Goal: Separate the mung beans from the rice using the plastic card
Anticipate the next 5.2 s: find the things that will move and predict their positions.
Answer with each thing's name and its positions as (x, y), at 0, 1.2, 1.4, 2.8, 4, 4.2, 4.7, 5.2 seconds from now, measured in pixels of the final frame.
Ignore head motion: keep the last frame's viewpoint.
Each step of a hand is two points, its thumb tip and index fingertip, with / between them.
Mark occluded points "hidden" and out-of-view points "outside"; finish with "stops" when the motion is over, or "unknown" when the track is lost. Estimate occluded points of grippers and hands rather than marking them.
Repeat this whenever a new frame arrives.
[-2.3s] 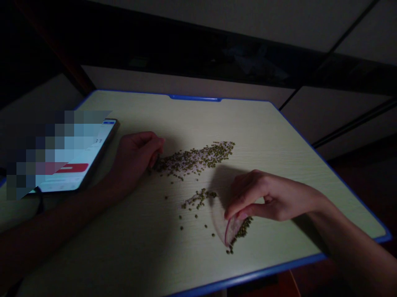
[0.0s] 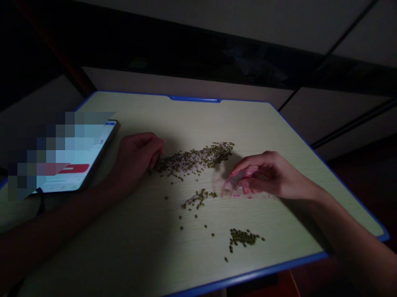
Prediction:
clear pink plastic protractor: (246, 185) (233, 183) (232, 185) (233, 184) (230, 187) (230, 186) (226, 183) (229, 190)
right hand: (239, 187)/(231, 181) (231, 183)/(222, 179) (230, 185)/(220, 181) (232, 184)/(221, 179) (230, 187)/(221, 180) (229, 187)/(220, 180) (224, 182)/(216, 174) (229, 191)/(219, 185)

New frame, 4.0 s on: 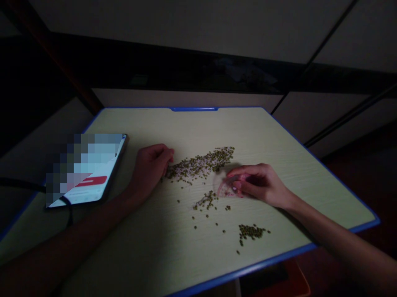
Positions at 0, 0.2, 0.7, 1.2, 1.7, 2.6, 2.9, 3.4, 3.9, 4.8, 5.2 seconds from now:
clear pink plastic protractor: (235, 186) (235, 186) (231, 183) (235, 189) (236, 197) (237, 189) (237, 186) (234, 194) (235, 191) (232, 192) (229, 195)
right hand: (235, 187)/(227, 181) (234, 187)/(226, 181) (229, 182)/(221, 176) (235, 190)/(225, 186) (235, 194)/(226, 193) (239, 188)/(229, 184) (236, 185)/(228, 182) (235, 193)/(225, 190) (237, 191)/(226, 187) (233, 191)/(221, 187) (228, 193)/(219, 191)

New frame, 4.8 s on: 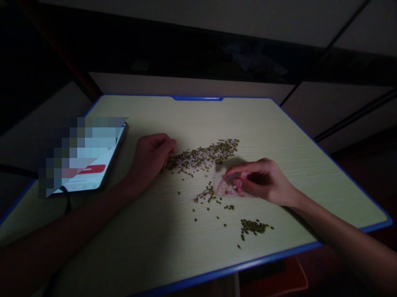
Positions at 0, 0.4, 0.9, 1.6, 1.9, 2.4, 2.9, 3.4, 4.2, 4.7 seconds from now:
clear pink plastic protractor: (234, 186) (231, 189) (230, 199) (237, 186) (241, 182) (238, 185) (239, 180) (233, 178) (229, 182) (232, 188)
right hand: (236, 185)/(223, 180) (230, 187)/(220, 184) (232, 194)/(222, 192) (238, 183)/(228, 179) (237, 179)/(230, 174) (234, 181)/(226, 176) (234, 175)/(228, 170) (229, 173)/(222, 168) (230, 180)/(218, 177) (234, 187)/(223, 183)

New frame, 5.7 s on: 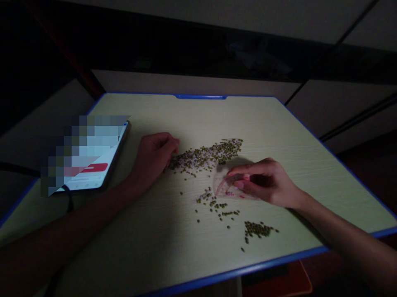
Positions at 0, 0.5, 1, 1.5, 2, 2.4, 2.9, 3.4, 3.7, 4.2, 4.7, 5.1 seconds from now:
clear pink plastic protractor: (236, 186) (233, 191) (231, 195) (233, 193) (232, 192) (232, 190) (233, 185) (231, 190) (229, 194) (228, 199) (220, 195) (210, 200)
right hand: (237, 185)/(224, 180) (234, 188)/(223, 184) (233, 192)/(223, 189) (235, 190)/(224, 187) (235, 189)/(224, 186) (234, 187)/(223, 183) (233, 181)/(224, 178) (233, 187)/(222, 182) (231, 190)/(221, 186) (231, 195)/(219, 190) (223, 193)/(210, 190) (211, 197)/(201, 195)

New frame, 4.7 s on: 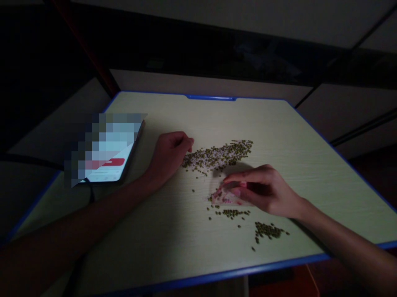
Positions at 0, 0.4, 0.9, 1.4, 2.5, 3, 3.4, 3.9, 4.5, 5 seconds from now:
clear pink plastic protractor: (231, 194) (222, 198) (227, 213) (237, 214) (246, 184) (244, 184) (245, 180) (243, 180) (244, 180) (225, 178)
right hand: (235, 192)/(221, 189) (224, 195)/(212, 192) (227, 208)/(212, 207) (240, 208)/(227, 205) (244, 180)/(234, 174) (243, 181)/(234, 175) (244, 176)/(235, 170) (240, 176)/(231, 170) (240, 177)/(233, 172) (227, 178)/(215, 171)

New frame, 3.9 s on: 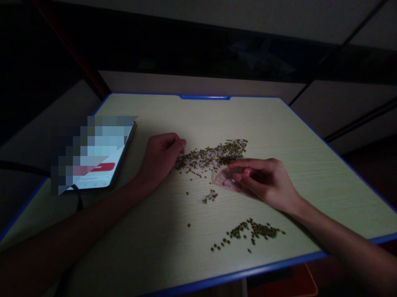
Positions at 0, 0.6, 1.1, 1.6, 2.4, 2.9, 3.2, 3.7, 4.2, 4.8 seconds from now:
clear pink plastic protractor: (238, 180) (239, 181) (219, 180) (220, 193) (238, 191) (239, 188) (238, 187) (238, 195) (235, 192) (227, 190)
right hand: (234, 177)/(225, 171) (235, 178)/(227, 172) (221, 179)/(209, 172) (224, 189)/(212, 186) (240, 187)/(230, 186) (241, 185)/(230, 183) (241, 183)/(229, 181) (240, 189)/(228, 188) (237, 188)/(226, 185) (231, 187)/(220, 183)

